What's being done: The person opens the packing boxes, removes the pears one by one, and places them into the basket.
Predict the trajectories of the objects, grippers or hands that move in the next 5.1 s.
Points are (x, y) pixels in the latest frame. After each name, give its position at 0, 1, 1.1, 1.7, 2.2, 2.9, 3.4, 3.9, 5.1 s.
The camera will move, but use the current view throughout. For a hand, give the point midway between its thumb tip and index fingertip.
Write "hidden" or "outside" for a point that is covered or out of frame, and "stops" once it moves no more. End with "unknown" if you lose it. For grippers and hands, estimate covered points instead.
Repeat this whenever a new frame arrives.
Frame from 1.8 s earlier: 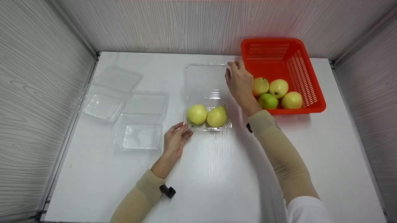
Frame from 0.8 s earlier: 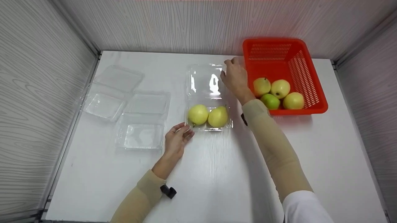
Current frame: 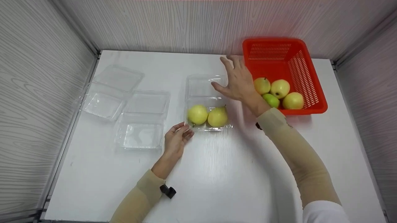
yellow pear: (217, 117) (217, 117) (217, 117) (217, 118) (216, 117) (218, 115) (222, 110) (234, 100) (275, 68)
right hand: (214, 67) (214, 108) (214, 111) (214, 114) (211, 115) (212, 113) (217, 109) (229, 98) (269, 65)

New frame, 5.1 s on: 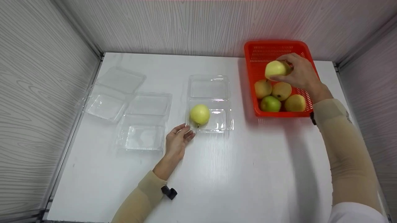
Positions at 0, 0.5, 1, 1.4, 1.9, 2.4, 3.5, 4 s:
right hand: (270, 67) (274, 66) (273, 67) (269, 69) (266, 71) (267, 62) (241, 67) (222, 87)

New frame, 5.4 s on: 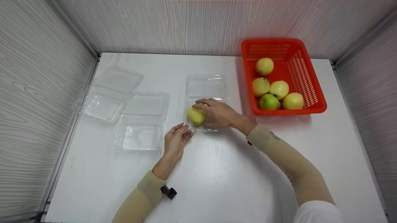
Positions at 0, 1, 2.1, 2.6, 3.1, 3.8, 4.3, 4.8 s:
yellow pear: (197, 115) (198, 116) (219, 106) (236, 98) (254, 89) (265, 93) stops
right hand: (194, 114) (194, 116) (215, 106) (230, 97) (250, 88) (260, 92) stops

